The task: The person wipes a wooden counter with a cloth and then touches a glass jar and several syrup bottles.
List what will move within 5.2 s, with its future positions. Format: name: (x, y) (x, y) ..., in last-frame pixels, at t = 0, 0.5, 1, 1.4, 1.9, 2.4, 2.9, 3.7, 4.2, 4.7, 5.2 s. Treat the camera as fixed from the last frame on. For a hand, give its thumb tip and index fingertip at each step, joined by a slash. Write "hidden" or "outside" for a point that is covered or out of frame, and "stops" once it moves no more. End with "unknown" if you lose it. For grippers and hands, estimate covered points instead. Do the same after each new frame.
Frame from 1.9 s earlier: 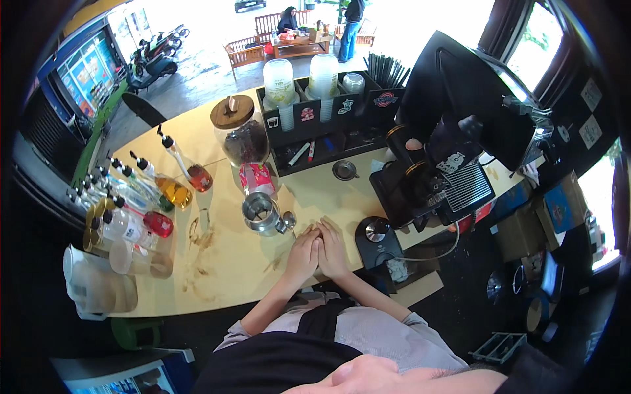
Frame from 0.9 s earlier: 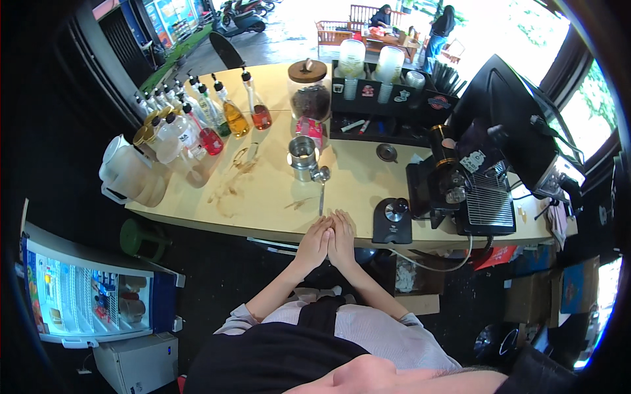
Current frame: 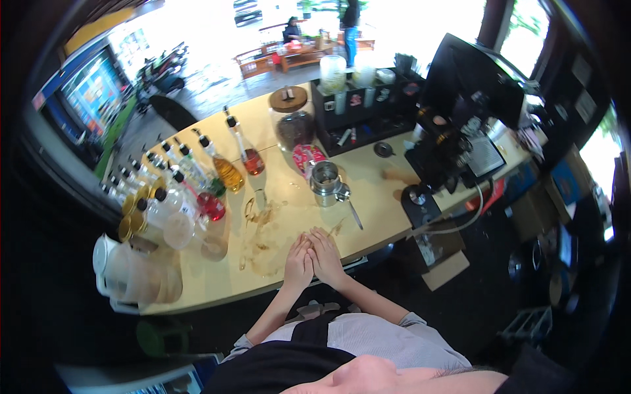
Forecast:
brown-grey cloth: hidden hidden hidden hidden hidden hidden hidden outside outside (512, 373) (457, 359)
left hand: (308, 250)/(310, 237) (358, 265)/(361, 246) (441, 334)/(451, 317) (466, 374)/(468, 372) (478, 393)/(479, 391) outside outside outside (517, 387)/(513, 390) (520, 361)/(514, 361) (455, 350)/(449, 347)
right hand: (310, 248)/(309, 231) (357, 264)/(368, 246) (440, 325)/(457, 315) (469, 373)/(479, 370) (477, 390)/(481, 393) outside outside outside outside (523, 370)/(517, 367) (476, 351)/(466, 350)

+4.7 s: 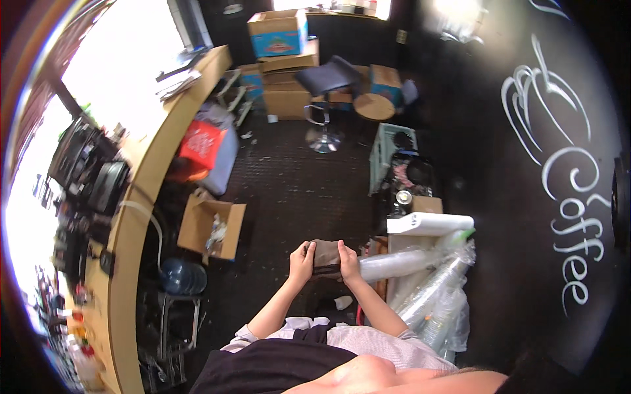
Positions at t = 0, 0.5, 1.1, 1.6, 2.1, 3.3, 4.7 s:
brown-grey cloth: (326, 257) (210, 318) (162, 347) (149, 340) (147, 329) (114, 327) (104, 325)
stainless steel cup: (82, 300) (82, 300) (82, 300) (82, 300) (82, 300) (82, 300) (85, 268)
metal spoon: (94, 300) (94, 300) (94, 300) (94, 300) (94, 300) (94, 300) (101, 281)
left hand: (312, 241)/(313, 245) (195, 315)/(200, 314) (159, 346)/(165, 339) (139, 340)/(145, 338) (139, 330)/(144, 329) (101, 323)/(106, 321) (92, 321)/(98, 317)
right hand: (339, 239)/(328, 244) (203, 303)/(207, 306) (154, 346)/(149, 334) (137, 336)/(144, 334) (142, 325)/(146, 324) (112, 301)/(113, 299) (96, 271)/(98, 266)

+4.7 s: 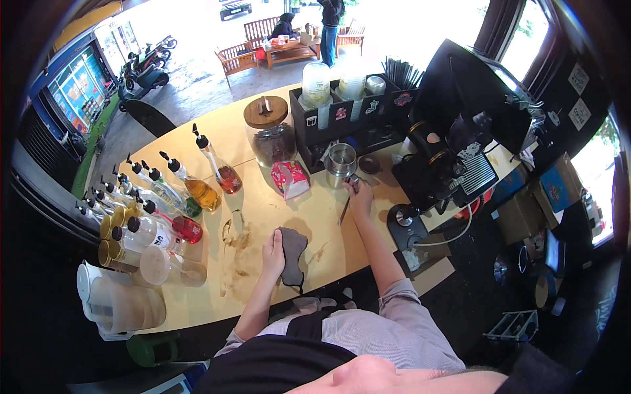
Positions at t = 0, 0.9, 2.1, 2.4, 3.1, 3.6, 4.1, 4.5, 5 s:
brown-grey cloth: (292, 255) (379, 236) (385, 235) (363, 247) (374, 235) (368, 239) (357, 220) (375, 233) (366, 247)
left hand: (276, 228)/(287, 229) (295, 238)/(301, 240) (301, 252)/(302, 240) (300, 253)/(300, 241) stops
right hand: (343, 182)/(352, 181) (378, 234)/(382, 227) (388, 233)/(392, 227) (348, 252)/(352, 238) (356, 231)/(364, 215) (348, 239)/(357, 224) (337, 206)/(347, 192) (357, 232)/(365, 213) (353, 258)/(352, 240)

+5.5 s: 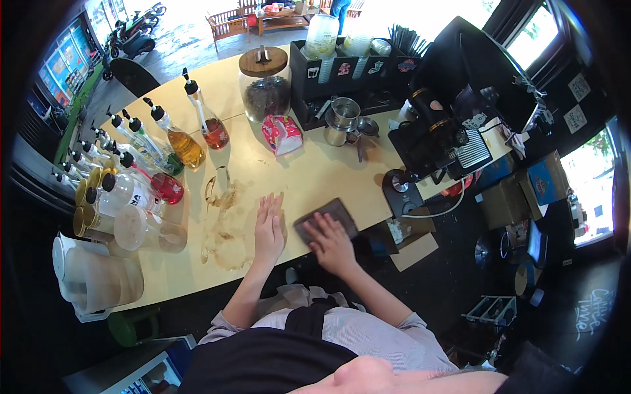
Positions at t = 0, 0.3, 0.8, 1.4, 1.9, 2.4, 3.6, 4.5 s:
brown-grey cloth: (326, 226) (324, 183) (349, 197) (345, 184) (288, 190) (293, 206) (296, 208) (310, 233)
left hand: (278, 212)/(279, 194) (276, 210)/(277, 191) (274, 211)/(274, 192) (273, 210)/(274, 191) (227, 232)/(226, 215) (203, 256)/(202, 242) (207, 254)/(207, 239) (204, 251)/(203, 235)
right hand: (311, 242)/(307, 221) (303, 181)/(307, 163) (331, 200)/(333, 180) (327, 187)/(328, 167) (266, 192)/(270, 169) (277, 220)/(269, 199) (279, 209)/(279, 189) (296, 241)/(292, 222)

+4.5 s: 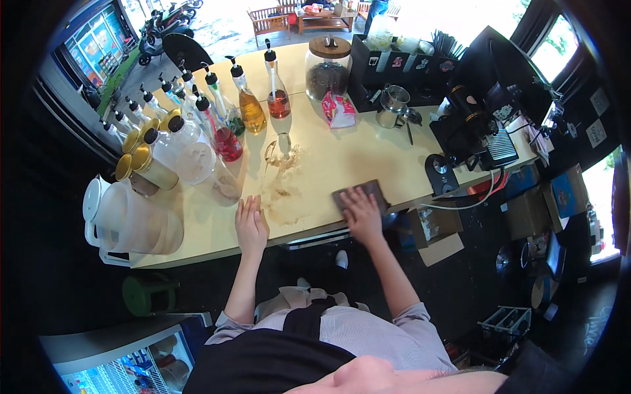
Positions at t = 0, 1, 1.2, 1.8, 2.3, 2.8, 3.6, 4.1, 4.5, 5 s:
brown-grey cloth: (360, 202) (327, 212) (353, 207) (340, 210) (290, 227) (316, 214) (293, 224) (379, 173) (324, 206) (316, 187)
left hand: (256, 209)/(257, 195) (259, 207)/(260, 193) (251, 207)/(257, 194) (249, 207)/(251, 195) (249, 207)/(251, 197) (248, 205)/(252, 196) (249, 207)/(251, 199) (247, 208)/(250, 199) (243, 210)/(248, 202) (242, 210)/(246, 202)
right hand: (345, 208)/(344, 190) (311, 222)/(308, 205) (342, 219)/(337, 204) (331, 222)/(323, 208) (279, 243)/(272, 230) (299, 216)/(296, 206) (278, 238)/(272, 220) (359, 163)/(365, 148) (307, 214)/(303, 195) (295, 191)/(295, 170)

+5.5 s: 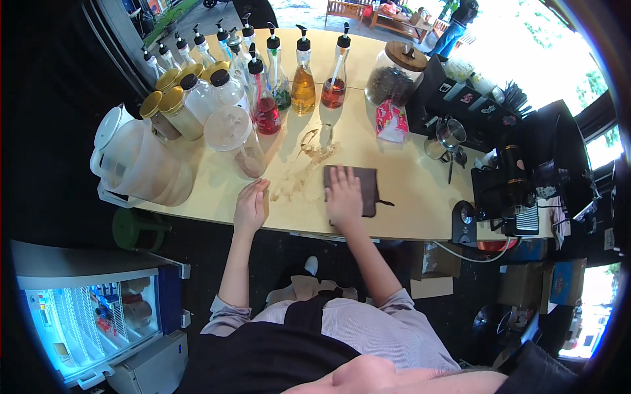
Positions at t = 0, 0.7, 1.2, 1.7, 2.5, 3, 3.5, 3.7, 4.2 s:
brown-grey cloth: (351, 191) (361, 189) (380, 204) (325, 204) (310, 205) (312, 198) (307, 197) (294, 197) (332, 203)
right hand: (327, 188)/(332, 167) (339, 182)/(346, 164) (365, 210)/(361, 192) (305, 222)/(298, 203) (289, 222)/(286, 202) (291, 209)/(287, 189) (286, 207)/(284, 183) (272, 207)/(272, 184) (313, 215)/(324, 189)

